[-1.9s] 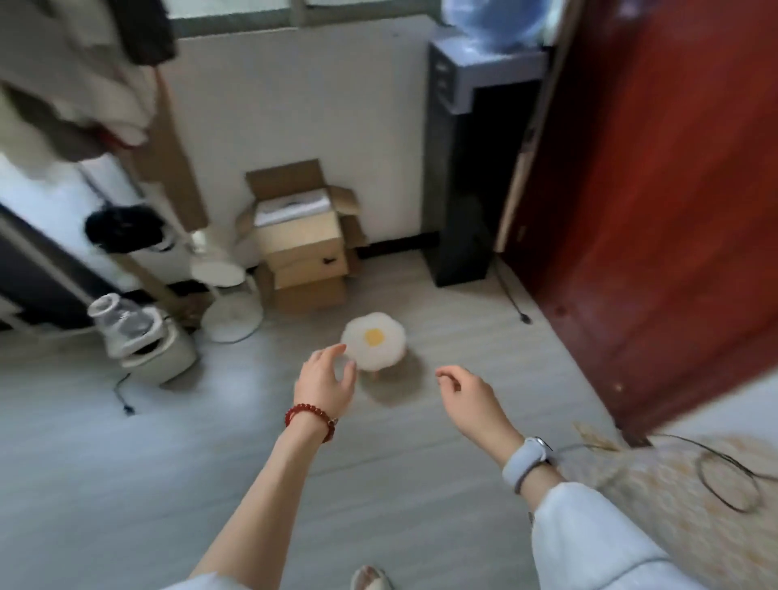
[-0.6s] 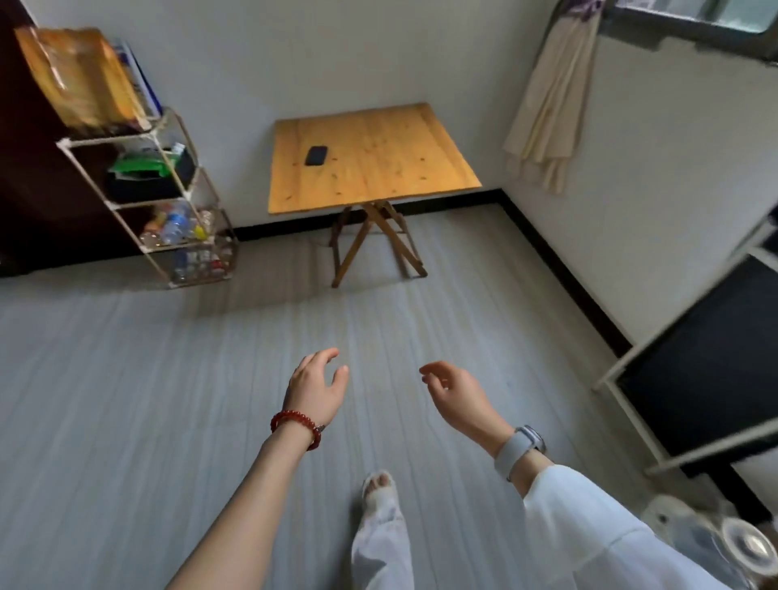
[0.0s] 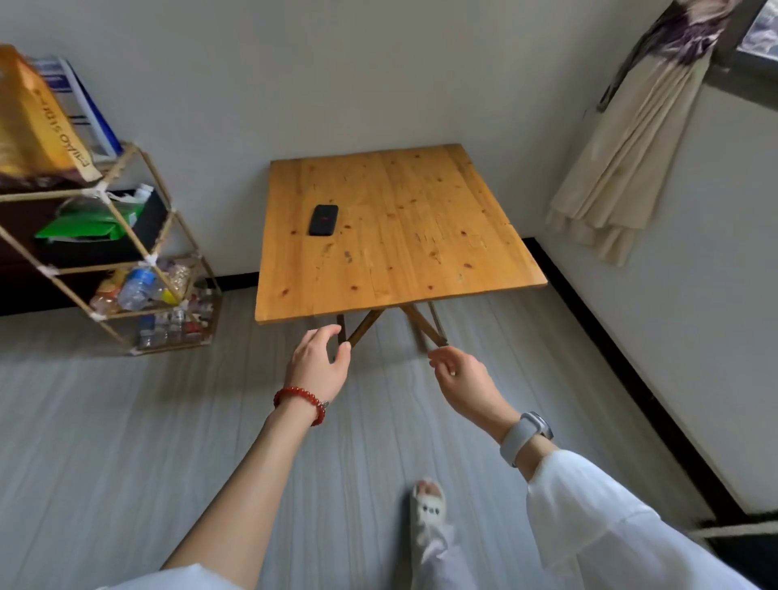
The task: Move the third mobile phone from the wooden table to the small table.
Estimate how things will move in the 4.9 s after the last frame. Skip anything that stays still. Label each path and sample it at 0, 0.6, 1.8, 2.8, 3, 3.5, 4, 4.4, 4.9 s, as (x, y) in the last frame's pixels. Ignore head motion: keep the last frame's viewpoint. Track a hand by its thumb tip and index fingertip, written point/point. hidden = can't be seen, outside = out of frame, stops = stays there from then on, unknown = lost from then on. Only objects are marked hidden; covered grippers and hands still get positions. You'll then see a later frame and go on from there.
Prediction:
black phone with spider case: (323, 220) (323, 220) (345, 223) outside outside hidden hidden hidden hidden
left hand: (343, 339)/(339, 323) (328, 246)/(321, 244) (348, 237)/(333, 222) outside outside unknown
right hand: (441, 360)/(428, 355) (380, 246)/(378, 245) (378, 248)/(381, 252) outside outside unknown

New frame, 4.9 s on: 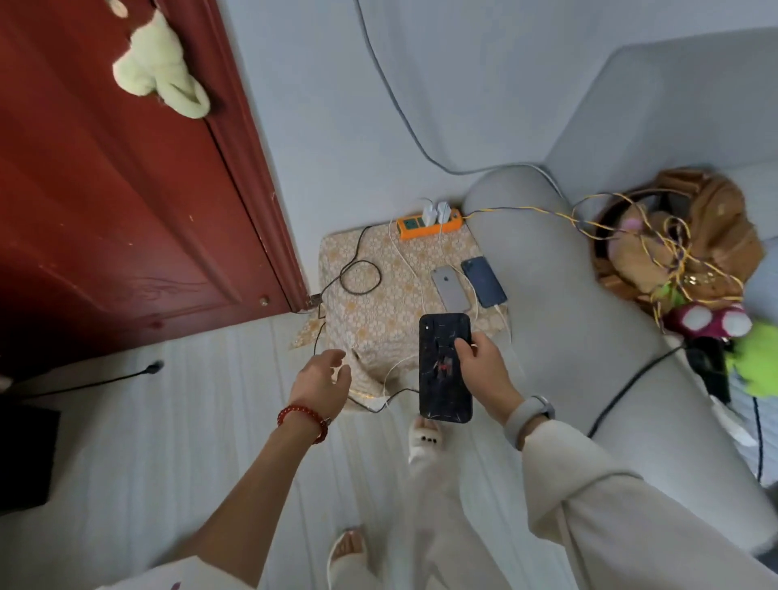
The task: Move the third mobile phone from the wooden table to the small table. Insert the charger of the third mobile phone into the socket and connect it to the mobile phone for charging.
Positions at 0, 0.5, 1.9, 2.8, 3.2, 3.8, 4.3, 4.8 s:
black phone with spider case: (445, 367) (406, 303) (397, 302) stops
black multi-head charging cable: (353, 274) (353, 274) (346, 250) (342, 269) (335, 287) (312, 301) (304, 301) (284, 302)
small table with floral cloth: (407, 292) (407, 292) (407, 292) (407, 292) (407, 292) (420, 291) (416, 295) (420, 315)
left hand: (344, 365)/(343, 354) (358, 289)/(353, 285) (337, 243)/(340, 242) (326, 284)/(331, 285) (312, 288)/(314, 288) (289, 300)/(292, 302) (284, 299)/(288, 301) (271, 295)/(275, 298)
right hand: (455, 338)/(450, 343) (412, 284)/(411, 283) (354, 224)/(347, 223) (393, 215)/(387, 217) (382, 254)/(380, 256) (336, 256)/(335, 243) (326, 259)/(329, 239) (316, 296)/(314, 278)

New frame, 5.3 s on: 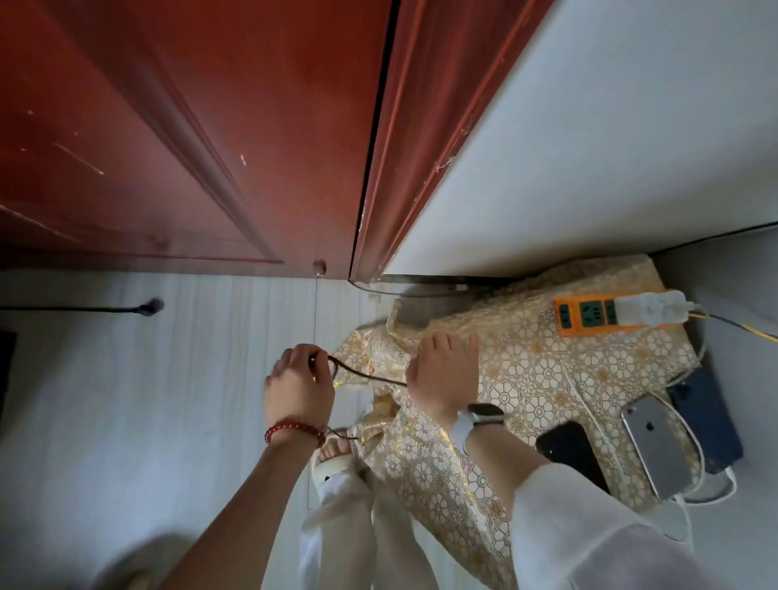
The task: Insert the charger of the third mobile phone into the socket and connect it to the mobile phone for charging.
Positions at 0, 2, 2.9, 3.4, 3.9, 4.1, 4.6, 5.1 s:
black multi-head charging cable: (345, 367) (358, 300) (310, 406) (414, 515) (442, 461) (441, 438) (425, 398) (427, 414)
white charger plug: hidden hidden (391, 430) (556, 583) (557, 570) (539, 552) hidden hidden
small table with floral cloth: (547, 389) (562, 373) (562, 373) (502, 365) (499, 360) (500, 356) (512, 346) (529, 347)
left hand: (315, 354)/(322, 356) (350, 289)/(356, 285) (323, 400)/(330, 380) (471, 460)/(451, 445) (464, 461)/(454, 442) (456, 436)/(458, 422) (447, 409)/(432, 370) (444, 414)/(434, 381)
right hand: (414, 356)/(420, 351) (432, 292)/(441, 287) (382, 417)/(369, 416) (550, 554)/(551, 551) (543, 545)/(552, 550) (528, 524)/(532, 529) (500, 513)/(482, 484) (500, 486)/(466, 460)

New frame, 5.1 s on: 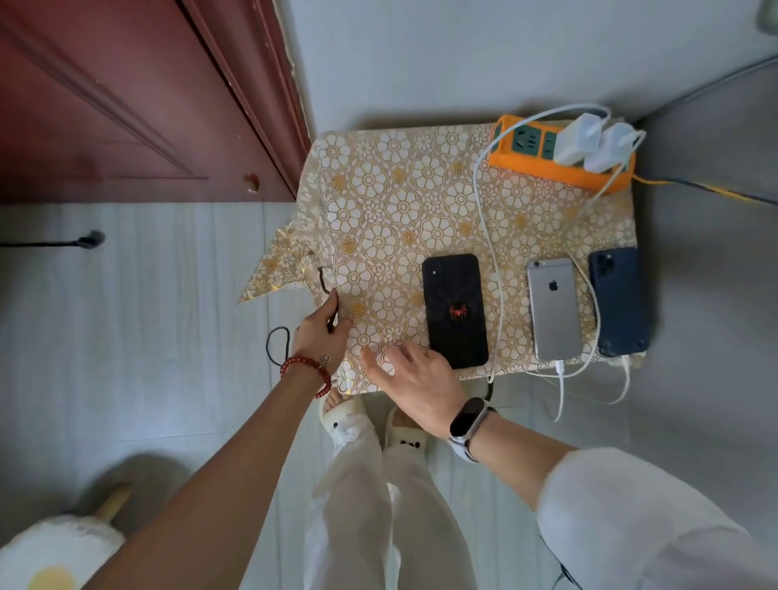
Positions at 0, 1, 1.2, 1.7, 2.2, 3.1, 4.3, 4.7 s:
black multi-head charging cable: (331, 314) (401, 319) (405, 290) (461, 306) (355, 291) (371, 289) (427, 178) (402, 194)
white charger plug: hidden (437, 259) (477, 276) (524, 249) (576, 220) (569, 245) (553, 98) (578, 150)
small table with floral cloth: (474, 255) (486, 236) stops
left hand: (347, 313)/(341, 281) (382, 343)/(392, 335) (382, 257)/(396, 264) (494, 176)/(501, 176) (508, 236)/(519, 230) (530, 252)/(527, 256) (440, 169)/(447, 179) (484, 170)/(469, 97)
right hand: (403, 382)/(369, 357) (404, 225)/(404, 236) (433, 250)/(428, 264) (462, 334)/(493, 340) (573, 213)/(540, 198) (560, 241)/(549, 222) (551, 98)/(547, 86) (579, 143)/(575, 142)

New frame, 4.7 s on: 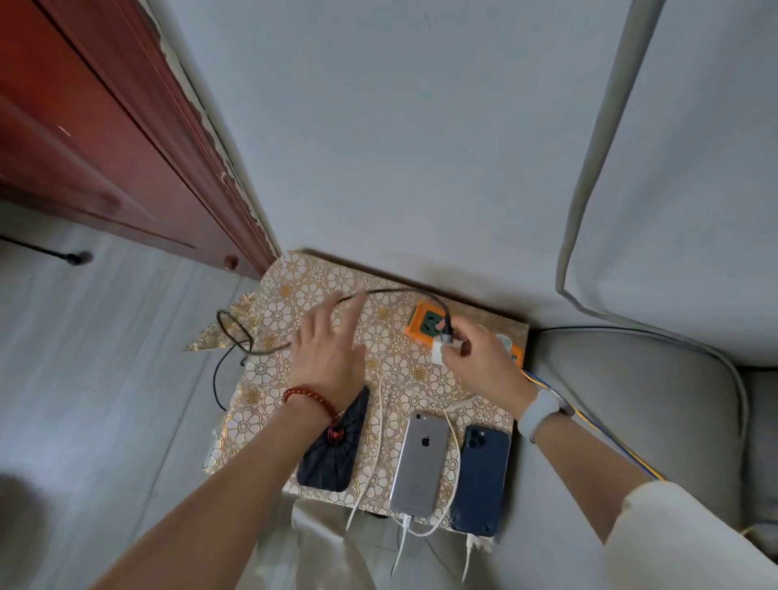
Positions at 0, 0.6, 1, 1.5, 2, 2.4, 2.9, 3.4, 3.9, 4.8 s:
black multi-head charging cable: (292, 341) (330, 298) (333, 295) (344, 295) (337, 295) (325, 300) (272, 303) (209, 382) (164, 427) (67, 574)
white charger plug: (442, 350) (454, 321) (449, 321) (445, 325) stops
white charging cable: (381, 408) (400, 401) (397, 402) (397, 399) (384, 407) (351, 375) (187, 412) (376, 392) stops
left hand: (361, 344)/(361, 290) (395, 397)/(397, 397) (391, 398)/(391, 401) (392, 395)/(395, 395) (384, 391)/(384, 395) (328, 370)/(333, 353) (159, 415)/(177, 398) (197, 398)/(205, 372) (153, 422)/(149, 450) (79, 552)/(106, 523)
right hand: (443, 346)/(440, 344) (461, 312)/(466, 316) (454, 312)/(457, 316) (448, 324)/(452, 317) (442, 323)/(452, 319) (433, 308)/(461, 276) (272, 328)/(281, 290) (270, 393)/(236, 375) (197, 565)/(186, 502) outside

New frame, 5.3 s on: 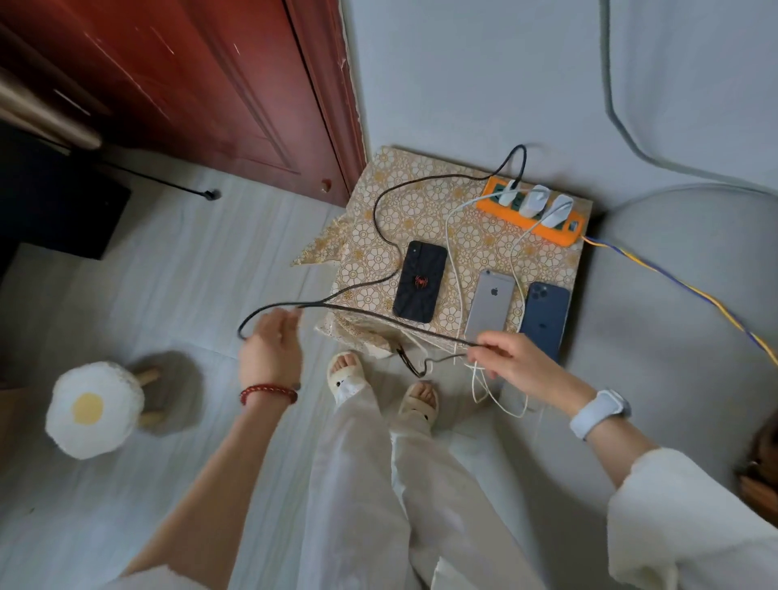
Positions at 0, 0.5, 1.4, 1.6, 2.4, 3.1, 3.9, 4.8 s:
black multi-head charging cable: (292, 305) (350, 320) (325, 321) (307, 313) (324, 319) (326, 306) (336, 298) (339, 291)
left hand: (292, 310)/(297, 329) (358, 360)/(376, 356) (300, 347)/(312, 339) (296, 339)/(305, 334) (295, 361)/(303, 362) (358, 350)/(358, 344) (395, 290)/(391, 281) (401, 292)/(408, 297)
right hand: (469, 350)/(471, 370) (422, 359)/(420, 376) (466, 370)/(472, 377) (504, 331)/(509, 339) (528, 283)/(520, 282) (413, 341)/(416, 346) (427, 316)/(429, 322) (417, 334)/(409, 346)

